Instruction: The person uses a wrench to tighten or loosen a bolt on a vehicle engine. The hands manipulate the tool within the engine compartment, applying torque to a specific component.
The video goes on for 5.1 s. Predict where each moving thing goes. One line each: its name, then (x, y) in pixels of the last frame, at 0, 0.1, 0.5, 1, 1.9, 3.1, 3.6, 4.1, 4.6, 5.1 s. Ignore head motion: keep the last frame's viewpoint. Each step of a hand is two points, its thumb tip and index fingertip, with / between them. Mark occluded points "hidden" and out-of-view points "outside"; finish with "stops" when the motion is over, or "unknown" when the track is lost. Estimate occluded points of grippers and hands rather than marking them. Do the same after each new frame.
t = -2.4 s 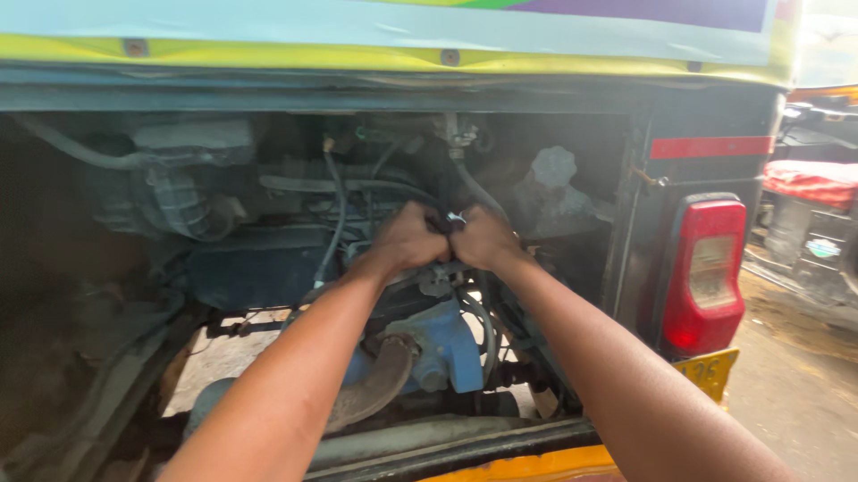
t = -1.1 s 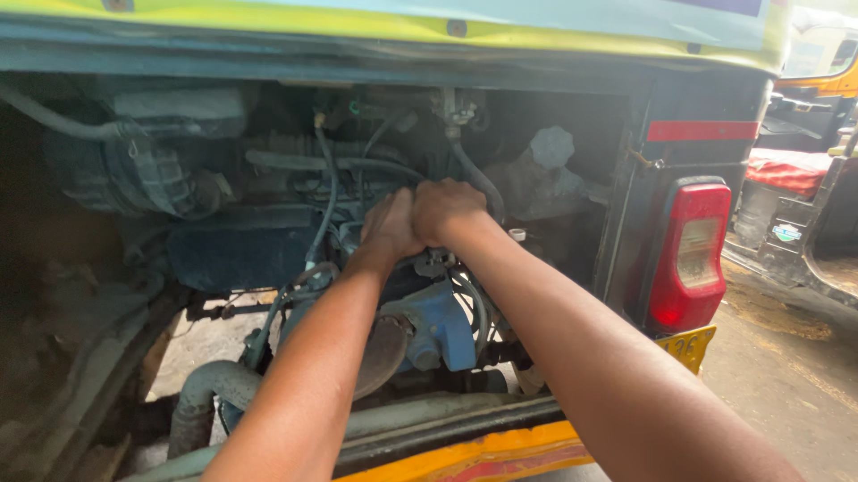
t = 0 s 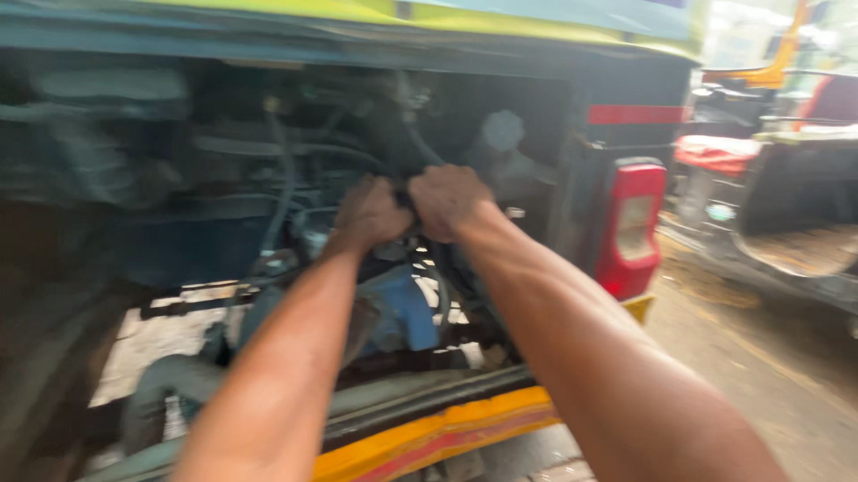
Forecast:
silver offset ring wrench: (463, 208) (459, 208) (468, 197) (479, 199) (445, 204) (449, 210) (433, 204) (453, 210) (466, 204) (458, 213)
left hand: (405, 212)/(407, 196) (412, 208)/(408, 198) (409, 211)/(406, 200) (406, 209)/(402, 182) (413, 226)/(393, 177) (413, 207)/(389, 178) (414, 219)/(399, 186) (419, 218)/(394, 179) stops
right hand: (439, 217)/(434, 209) (442, 217)/(435, 210) (436, 219)/(443, 203) (438, 192)/(424, 175) (396, 212)/(406, 192) (416, 217)/(414, 195) (394, 221)/(398, 196) (401, 202)/(412, 189) (429, 209)/(409, 190) (415, 208)/(417, 193)

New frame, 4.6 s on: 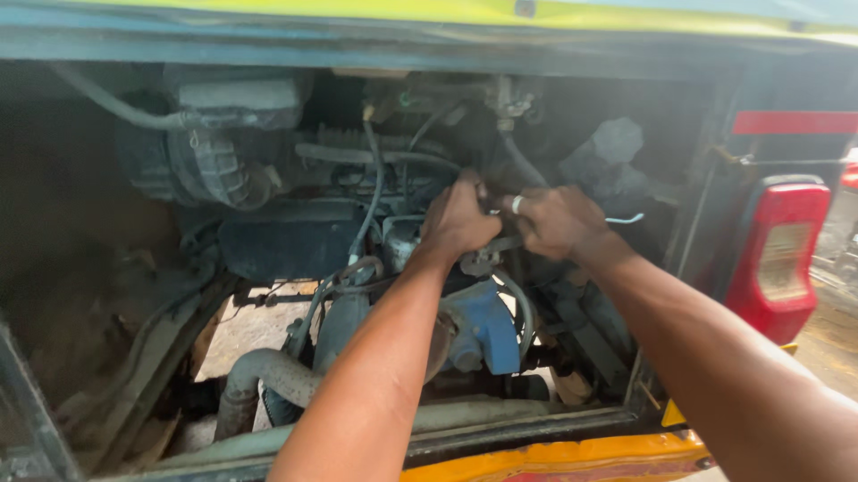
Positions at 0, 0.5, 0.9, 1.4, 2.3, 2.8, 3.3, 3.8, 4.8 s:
silver offset ring wrench: (563, 217) (553, 227) (537, 214) (560, 211) (537, 214) (563, 220) (554, 213) (528, 219) (533, 213)
left hand: (490, 220)/(477, 191) (502, 227)/(479, 188) (504, 227)/(483, 191) (489, 217)/(485, 200) (499, 221)/(481, 207) (487, 219)/(479, 204) (496, 220)/(474, 193) (489, 223)/(479, 210) (496, 224)/(470, 177)
right hand: (522, 220)/(500, 199) (507, 218)/(508, 202) (493, 215)/(495, 199) (509, 212)/(497, 207) (493, 207)/(495, 193) (501, 213)/(496, 202) (496, 201)/(497, 185) (476, 205)/(481, 197) (477, 205)/(482, 190)

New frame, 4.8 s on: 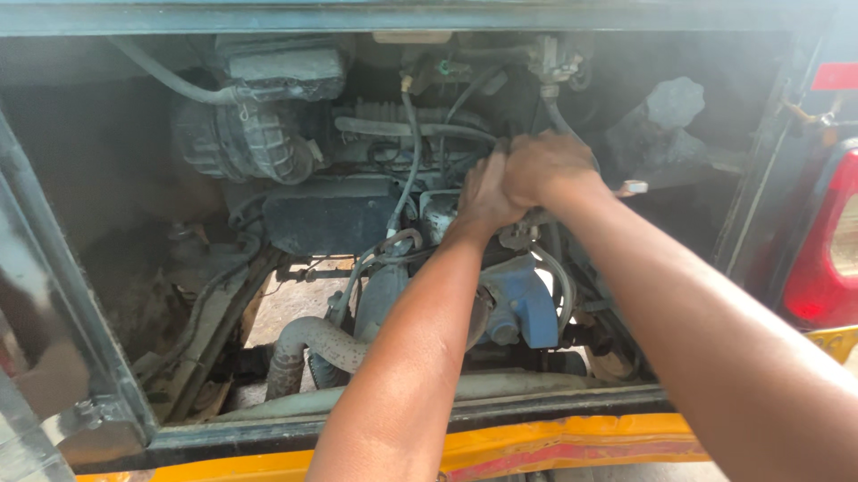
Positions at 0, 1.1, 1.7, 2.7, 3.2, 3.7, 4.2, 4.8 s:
silver offset ring wrench: (579, 182) (577, 192) (583, 187) (582, 183) (569, 183) (569, 188) (520, 218) (458, 169)
left hand: (538, 195)/(510, 147) (541, 196)/(517, 156) (542, 199)/(520, 168) (529, 197)/(512, 153) (525, 199)/(508, 144) (531, 200)/(516, 161) (535, 149)/(525, 165) (502, 151)/(468, 150)
right hand: (519, 175)/(524, 160) (514, 163)/(531, 156) (522, 181)/(522, 168) (536, 183)/(543, 171) (536, 180)/(531, 178) (533, 190)/(537, 174) (540, 119)/(532, 121) (524, 187)/(523, 183)

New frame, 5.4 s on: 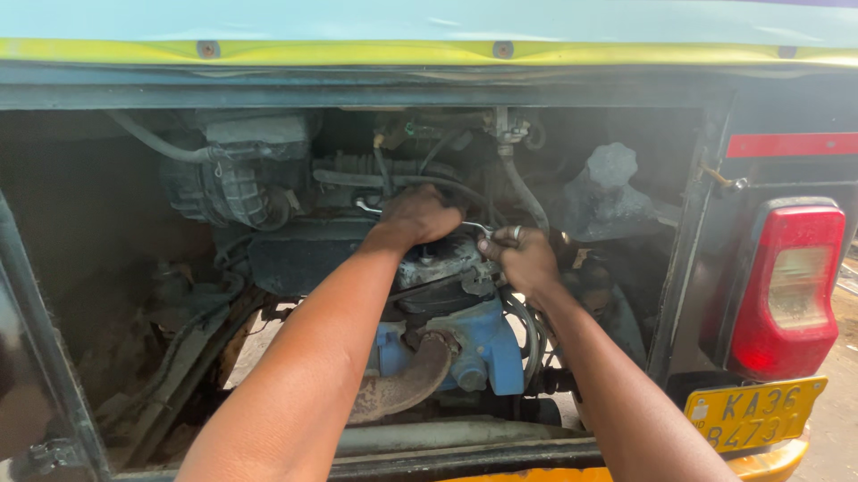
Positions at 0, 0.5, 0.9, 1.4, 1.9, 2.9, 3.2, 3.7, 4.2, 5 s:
silver offset ring wrench: (424, 217) (422, 221) (486, 254) (571, 240) (566, 229) (431, 225) (432, 229) (583, 241) (472, 244) (428, 218)
left hand: (462, 207)/(436, 203) (464, 214)/(446, 215) (515, 246)/(508, 252) (563, 216)/(554, 226) (554, 198)/(556, 205) (480, 220)/(450, 240) (488, 225)/(452, 217) (567, 235)/(555, 232) (498, 206)/(509, 216) (477, 216)/(455, 219)
right hand: (480, 244)/(487, 241) (479, 244)/(489, 241) (505, 254)/(504, 241) (490, 257)/(503, 230) (491, 253)/(501, 240) (491, 249)/(503, 243) (493, 247)/(506, 242) (492, 259)/(511, 236) (495, 251)/(498, 245) (487, 253)/(497, 244)

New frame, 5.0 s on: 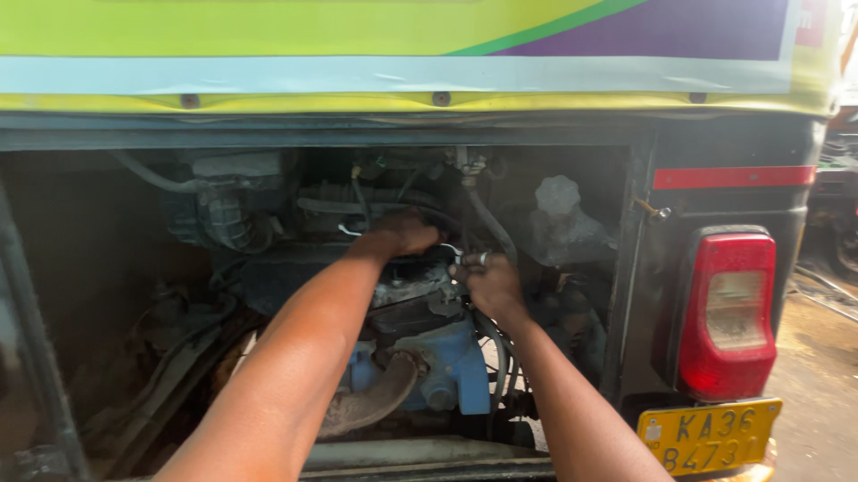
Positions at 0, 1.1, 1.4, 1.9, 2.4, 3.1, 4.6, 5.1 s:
silver offset ring wrench: (399, 240) (472, 270) (531, 263) (383, 240) (393, 246) (401, 244) (435, 256) (397, 227)
left hand: (444, 238)/(425, 241) (482, 258)/(480, 269) (503, 239)/(509, 244) (429, 226)/(411, 228) (453, 242)/(422, 231) (457, 243)/(434, 225) (462, 226)/(468, 232) (449, 244)/(437, 253)

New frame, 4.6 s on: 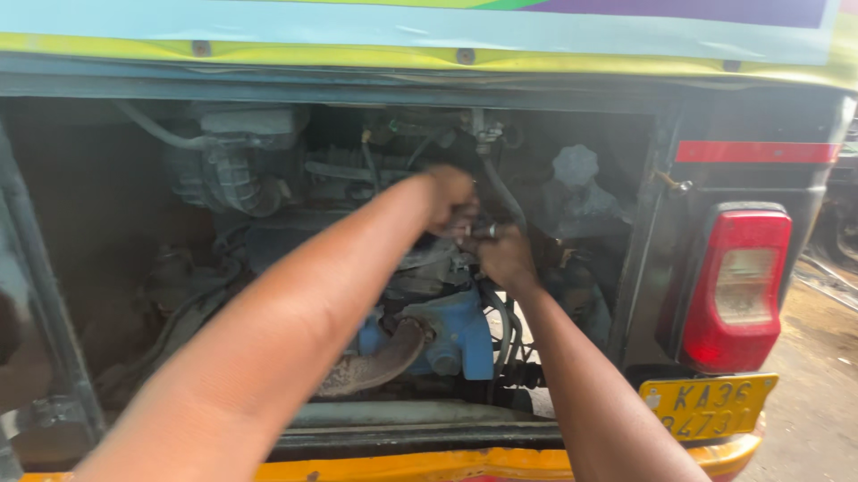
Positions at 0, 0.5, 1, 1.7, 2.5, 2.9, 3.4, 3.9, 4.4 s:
silver offset ring wrench: (448, 230) (412, 200) (456, 245) (416, 211) (484, 243) (454, 257) (503, 237) (541, 227) (482, 226)
left hand: (476, 200)/(482, 207) (465, 218)/(452, 227) (498, 239)/(488, 251) (471, 222)/(466, 219) (491, 196)/(505, 206) (467, 203)/(467, 217) (463, 224)/(470, 215) (471, 239)/(460, 212) (460, 234)/(461, 206)
right hand: (467, 237)/(473, 243) (459, 243)/(470, 242) (479, 249)/(483, 243) (463, 244)/(471, 241) (491, 240)/(485, 241) (463, 248)/(469, 236) (469, 218)/(476, 218) (497, 216)/(488, 218) (459, 220)/(459, 213)

